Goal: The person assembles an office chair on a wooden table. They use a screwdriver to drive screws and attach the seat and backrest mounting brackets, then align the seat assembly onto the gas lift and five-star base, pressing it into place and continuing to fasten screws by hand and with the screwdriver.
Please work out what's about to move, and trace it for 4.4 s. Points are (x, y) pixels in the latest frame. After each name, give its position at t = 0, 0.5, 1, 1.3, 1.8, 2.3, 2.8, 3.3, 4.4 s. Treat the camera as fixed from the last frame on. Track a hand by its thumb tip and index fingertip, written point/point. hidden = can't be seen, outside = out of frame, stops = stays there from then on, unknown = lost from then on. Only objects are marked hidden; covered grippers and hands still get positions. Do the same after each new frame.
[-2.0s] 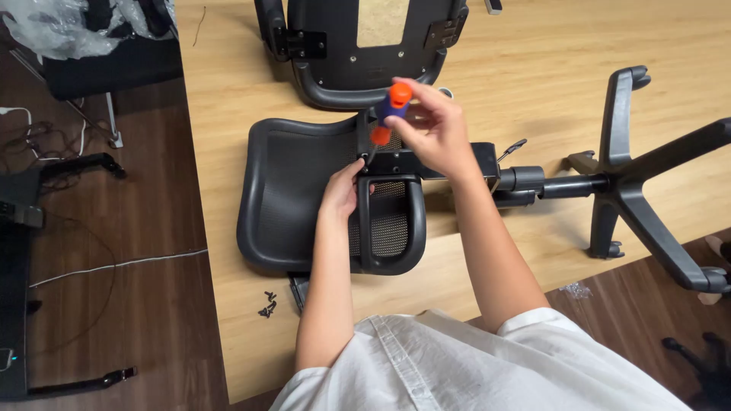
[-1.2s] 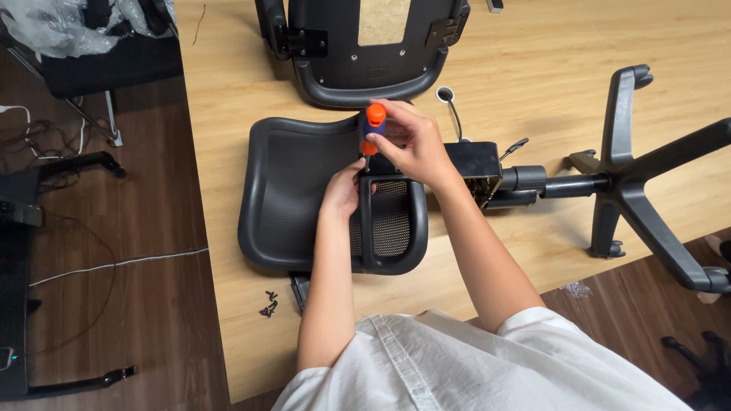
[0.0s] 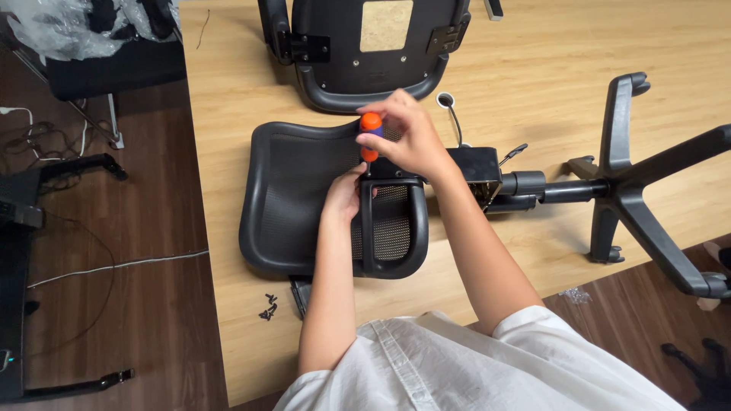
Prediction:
right hand: (363, 138)/(364, 111) (370, 140)/(357, 109) (344, 129)/(344, 101) (363, 132)/(349, 101) (350, 126)/(363, 109) (359, 137)/(348, 101) (350, 134)/(352, 105) (365, 134)/(363, 104) (370, 149)/(351, 123)

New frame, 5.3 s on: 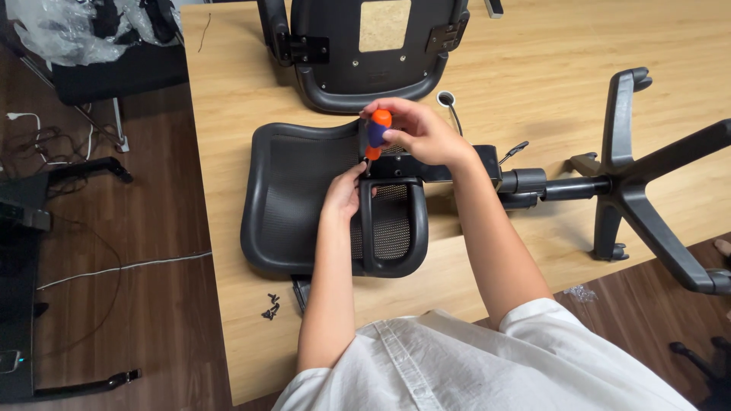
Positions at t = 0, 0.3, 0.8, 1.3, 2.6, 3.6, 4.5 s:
orange and blue screwdriver: (377, 135) (378, 132) (378, 130) (364, 138) (361, 132) (357, 139) (402, 108)
right hand: (381, 139)/(366, 109) (361, 130)/(384, 109) (366, 142)/(371, 89) (365, 153)/(348, 109) (359, 147)/(353, 110) (341, 152)/(361, 130) (394, 117)/(402, 86)

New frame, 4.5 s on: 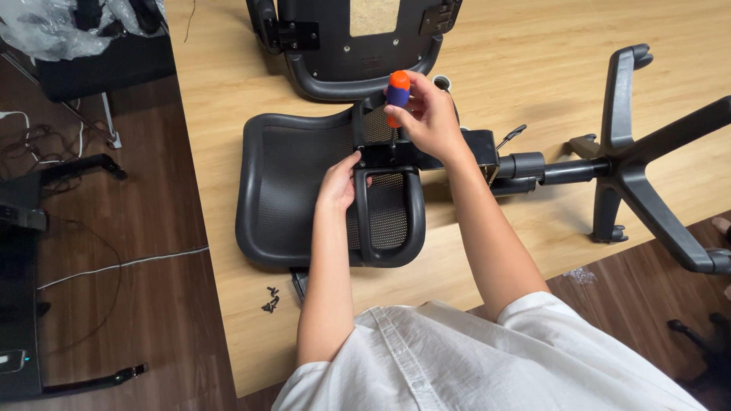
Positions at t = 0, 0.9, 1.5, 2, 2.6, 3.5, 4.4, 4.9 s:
orange and blue screwdriver: (396, 99) (398, 100) (391, 105) (383, 106) (358, 134) (374, 146) (354, 178) (309, 229)
left hand: (357, 151)/(365, 157) (357, 150)/(365, 156) (357, 151)/(366, 156) (355, 150)/(363, 154) (346, 148)/(360, 157) (353, 160)/(351, 144) (320, 201)/(315, 189) (273, 283)/(267, 275)
right hand: (388, 109)/(395, 77) (390, 112)/(396, 78) (380, 120)/(387, 86) (372, 119)/(379, 85) (349, 147)/(352, 115) (365, 157)/(368, 128) (349, 184)/(347, 160) (305, 236)/(300, 214)

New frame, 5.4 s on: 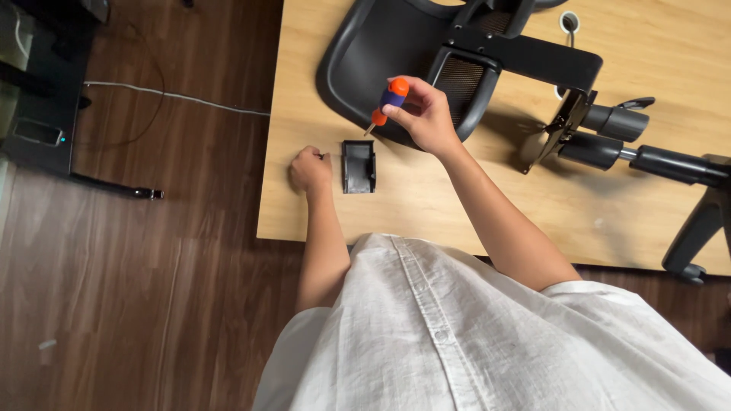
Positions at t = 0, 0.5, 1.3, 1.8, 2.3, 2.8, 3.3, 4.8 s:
orange and blue screwdriver: (391, 102) (400, 97) (467, 67) (400, 102) (374, 118) (367, 125) (378, 119) (428, 72)
bunch of small black screws: (320, 156) (322, 153) (364, 115) (332, 153) (322, 161) stops
small black screw: hidden hidden hidden hidden hidden hidden (327, 165) (364, 113)
left hand: (328, 156)/(319, 153) (329, 161)/(319, 152) (370, 116)/(362, 90) (331, 158)/(329, 147) (316, 165)/(313, 154) (326, 183)/(318, 166) (334, 169)/(331, 160) (364, 118)/(364, 109)
right hand: (383, 109)/(388, 84) (394, 105)/(400, 79) (468, 69)/(481, 38) (399, 111)/(405, 83) (372, 126)/(374, 103) (364, 132)/(365, 108) (374, 127)/(377, 104) (424, 80)/(435, 48)

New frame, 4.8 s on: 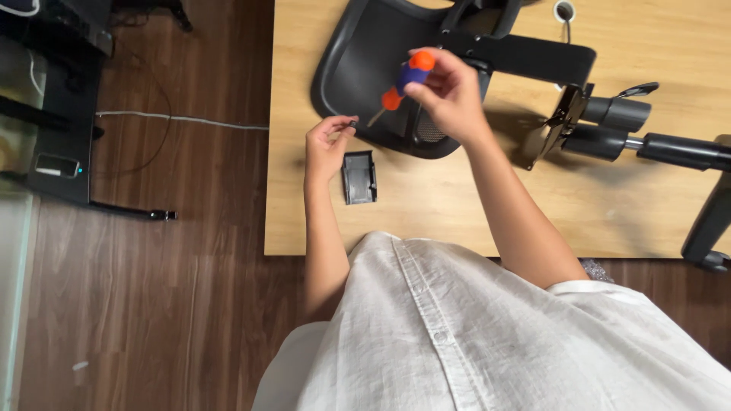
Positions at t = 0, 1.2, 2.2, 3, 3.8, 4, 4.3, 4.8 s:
orange and blue screwdriver: (409, 80) outside outside outside outside outside outside outside
small black screw: (352, 123) (458, 30) (455, 38) (454, 40) (450, 29) stops
left hand: (353, 128)/(352, 119) (456, 45)/(457, 31) (462, 53)/(454, 37) (451, 51)/(455, 37) (446, 22)/(453, 3) (468, 15)/outside (456, 15)/outside (448, 5)/outside
right hand: (406, 88)/(414, 55) outside outside outside outside outside outside outside

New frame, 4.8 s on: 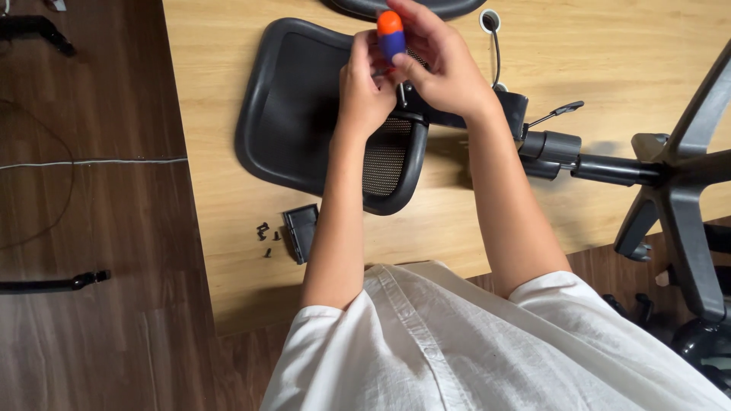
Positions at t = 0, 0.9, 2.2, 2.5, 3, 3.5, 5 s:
orange and blue screwdriver: (393, 45) (395, 50) (394, 50) (393, 45) (400, 50) (400, 55) (400, 61)
left hand: (396, 70)/(384, 31) (408, 78)/(389, 30) (410, 74)/(390, 29) (402, 59)/(377, 33) (410, 68)/(390, 33) (406, 68)/(391, 45) (402, 75)/(392, 45)
right hand: (393, 61)/(389, 1) (393, 59)/(391, 11) (389, 59)/(391, 15) (396, 53)/(395, 1) (389, 61)/(404, 24) (386, 70)/(400, 27) (404, 68)/(400, 14)

